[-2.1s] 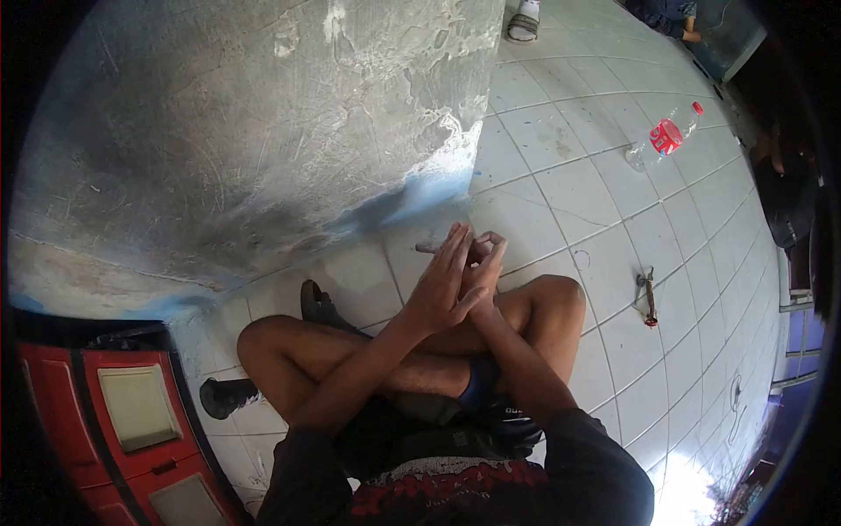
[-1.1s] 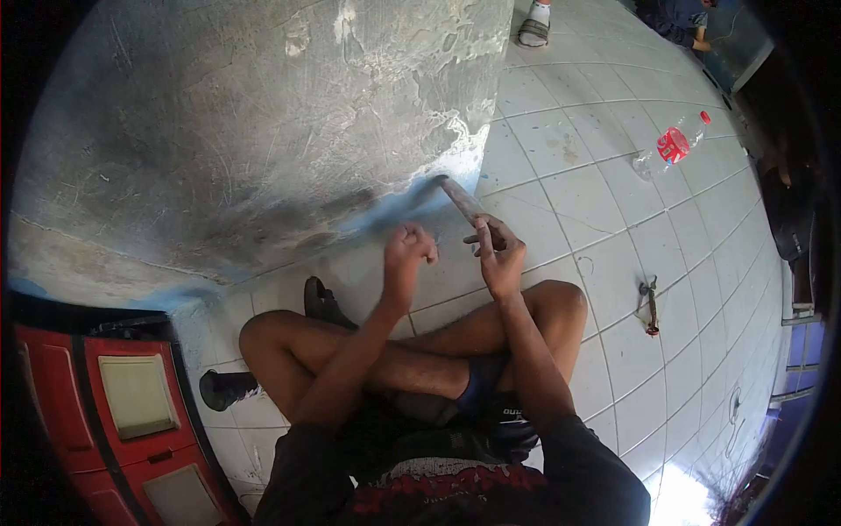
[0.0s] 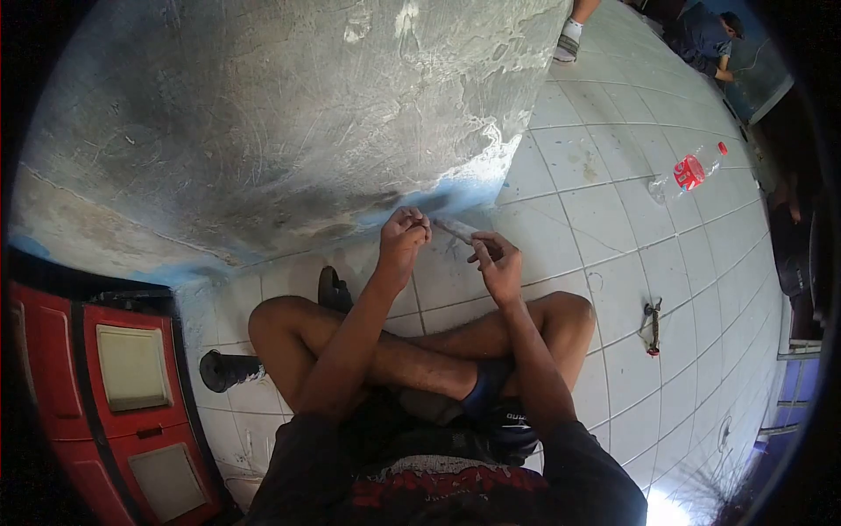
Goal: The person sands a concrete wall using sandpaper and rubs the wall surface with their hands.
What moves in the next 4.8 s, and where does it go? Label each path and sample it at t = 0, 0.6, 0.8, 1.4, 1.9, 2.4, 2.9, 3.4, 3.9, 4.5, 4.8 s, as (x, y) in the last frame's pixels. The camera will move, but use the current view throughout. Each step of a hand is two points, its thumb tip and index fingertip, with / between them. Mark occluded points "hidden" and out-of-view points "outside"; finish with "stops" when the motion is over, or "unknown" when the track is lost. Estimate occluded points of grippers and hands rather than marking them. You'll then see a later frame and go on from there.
folded grey sandpaper: (457, 230) (453, 263) (452, 264) (450, 237) (420, 226) (445, 189) (442, 200) (450, 194) (447, 196) (445, 194) (449, 188)
left hand: (423, 231)/(418, 218) (433, 237)/(433, 224) (436, 243)/(437, 230) (469, 253)/(465, 260) (431, 232)/(426, 231) (443, 219)/(459, 188) (454, 229)/(447, 196) (461, 223)/(453, 192) (455, 221)/(452, 193) stops
right hand: (478, 243)/(476, 238) (479, 250)/(474, 239) (477, 251)/(471, 242) (474, 244)/(481, 234) (467, 250)/(477, 240) (515, 238)/(516, 235) (508, 240)/(507, 238) (491, 241)/(490, 241) (502, 241)/(501, 238) (499, 238)/(498, 236) (492, 239)/(491, 236)

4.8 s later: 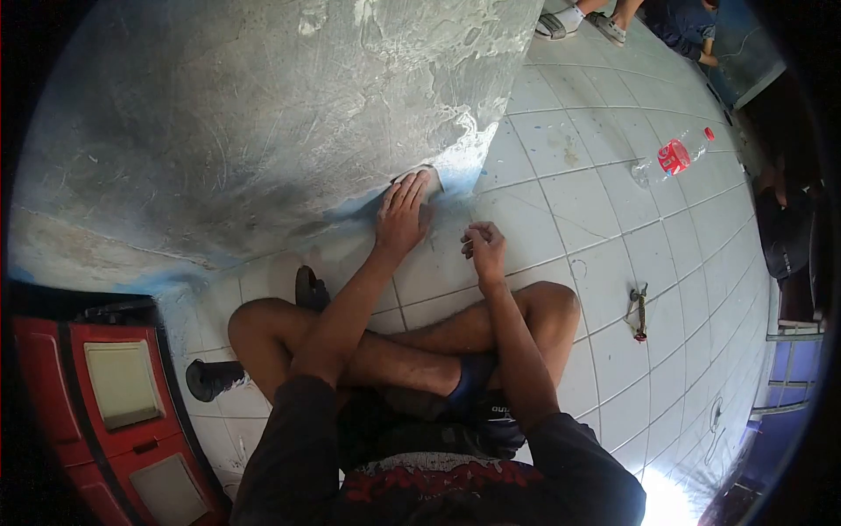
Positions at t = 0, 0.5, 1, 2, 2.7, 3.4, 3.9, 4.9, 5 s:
folded grey sandpaper: (423, 180) (418, 184) (413, 190) (403, 194) (449, 170) (438, 204) (431, 255) (469, 203) (485, 184)
left hand: (432, 210)/(426, 179) (428, 212)/(420, 183) (427, 220)/(418, 185) (414, 227)/(410, 187) (449, 200)/(450, 166) (421, 215)/(437, 196) (421, 261)/(414, 257) (367, 180)/(361, 182) (357, 174)/(351, 178)
right hand: (470, 231)/(469, 228) (467, 231)/(466, 228) (468, 233)/(467, 231) (494, 242)/(494, 237) (475, 233)/(475, 230) (479, 233)/(480, 231) (424, 272)/(426, 249) (464, 209)/(472, 198) (468, 189)/(482, 179)

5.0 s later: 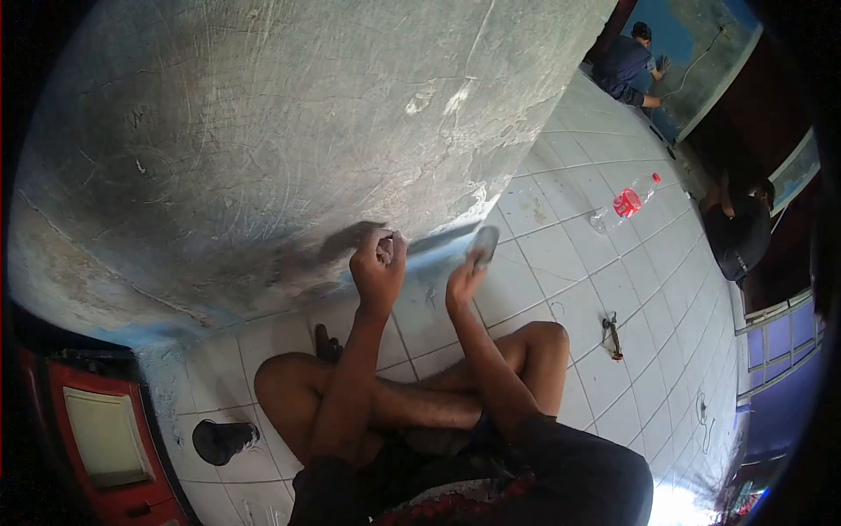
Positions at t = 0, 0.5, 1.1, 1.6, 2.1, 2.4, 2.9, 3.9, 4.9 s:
folded grey sandpaper: (485, 245) (468, 221) (473, 223) (461, 233) (454, 231) (448, 230) (440, 230) (464, 234) (456, 239)
left hand: (399, 236)/(394, 239) (378, 227)/(376, 241) (397, 234)/(391, 254) (389, 227)/(386, 249) (392, 227)/(391, 247) (391, 227)/(393, 248) (382, 229)/(394, 247) (375, 231)/(389, 250) (383, 227)/(395, 247)
right hand: (474, 249)/(480, 241) (453, 215)/(483, 220) (469, 214)/(476, 221) (450, 223)/(465, 230) (445, 226)/(473, 227) (432, 231)/(462, 228) (431, 230)/(462, 229) (456, 235)/(465, 229) (468, 231)/(451, 225)

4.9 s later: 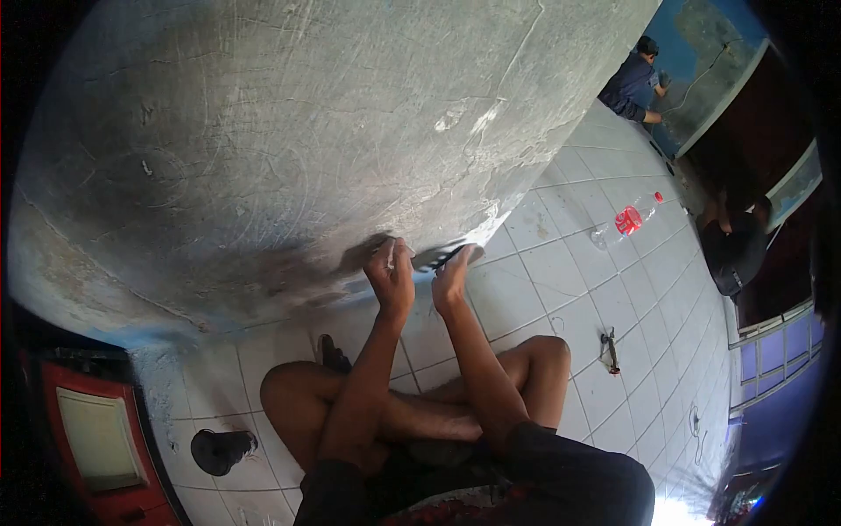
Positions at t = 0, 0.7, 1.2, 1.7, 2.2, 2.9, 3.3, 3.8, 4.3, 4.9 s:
folded grey sandpaper: (464, 254) (444, 247) (443, 253) (437, 253) (449, 251) (442, 253) (441, 263) (457, 248) (445, 259) (452, 260)
left hand: (397, 241)/(408, 263) (391, 243)/(403, 259) (388, 248)/(399, 263) (378, 245)/(393, 260) (378, 249)/(391, 264) (380, 245)/(399, 262) (383, 243)/(399, 263) (459, 265)/(456, 272) outside/(512, 517) outside
right hand: (477, 247)/(459, 239) (461, 236)/(429, 230) (467, 234)/(428, 236) (476, 237)/(426, 240) (474, 235)/(422, 235) (476, 243)/(425, 243) (472, 247)/(426, 249) (476, 233)/(423, 236) (466, 240)/(428, 247) (463, 235)/(423, 239)

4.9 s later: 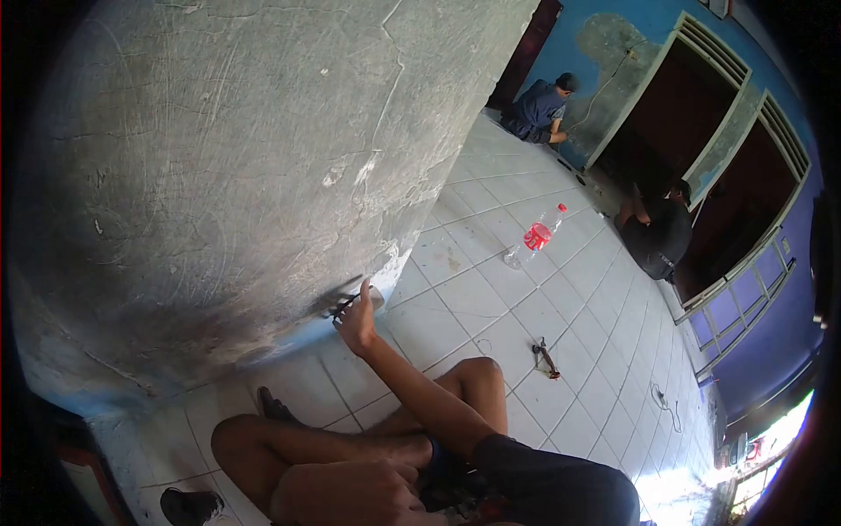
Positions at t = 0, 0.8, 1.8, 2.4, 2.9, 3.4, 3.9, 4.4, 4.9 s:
left hand: outside outside/(406, 489) outside/(408, 494) (309, 337)/(292, 345) (337, 357)/(329, 364) (337, 355)/(333, 364) (336, 357)/(334, 367) stops
right hand: (369, 277)/(337, 286) (369, 279)/(342, 290) (370, 286)/(345, 293) (378, 288)/(344, 296) (385, 276)/(356, 284) (377, 282)/(351, 288) (379, 280)/(353, 283) (378, 278)/(350, 283) (378, 276)/(345, 288)

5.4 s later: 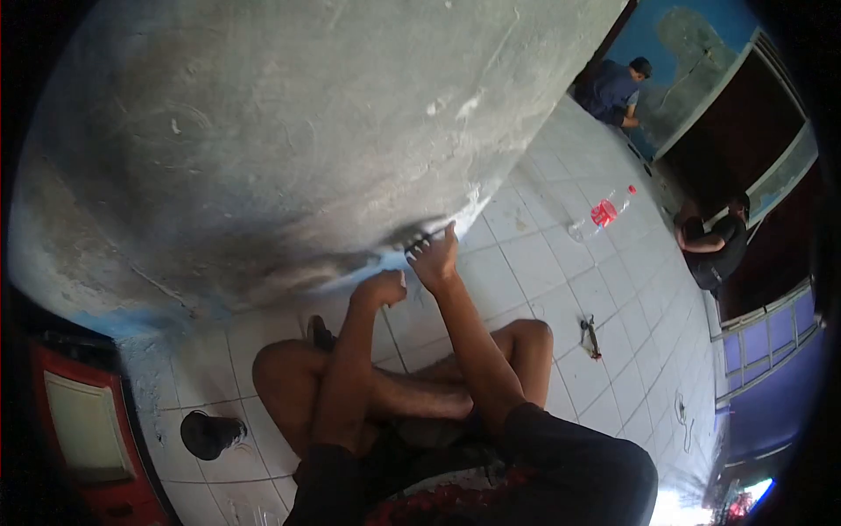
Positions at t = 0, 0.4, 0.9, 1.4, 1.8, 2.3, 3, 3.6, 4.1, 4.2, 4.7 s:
folded grey sandpaper: (432, 241) (431, 245) (433, 265) (422, 311) (402, 304) (397, 306) stops
left hand: (398, 294)/(394, 298) (401, 273)/(396, 268) (410, 281)/(400, 270) (411, 314)/(403, 297) (410, 302)/(401, 288) (407, 304)/(398, 290) stops
right hand: (448, 220)/(413, 225) (435, 231)/(423, 237) (438, 261)/(433, 267) (437, 311)/(432, 310) (505, 313)/(468, 339) (524, 302)/(497, 309) (479, 374)/(480, 370) (484, 373)/(484, 367) (495, 331)/(498, 326) (497, 326)/(499, 320) (496, 392)/(491, 377)

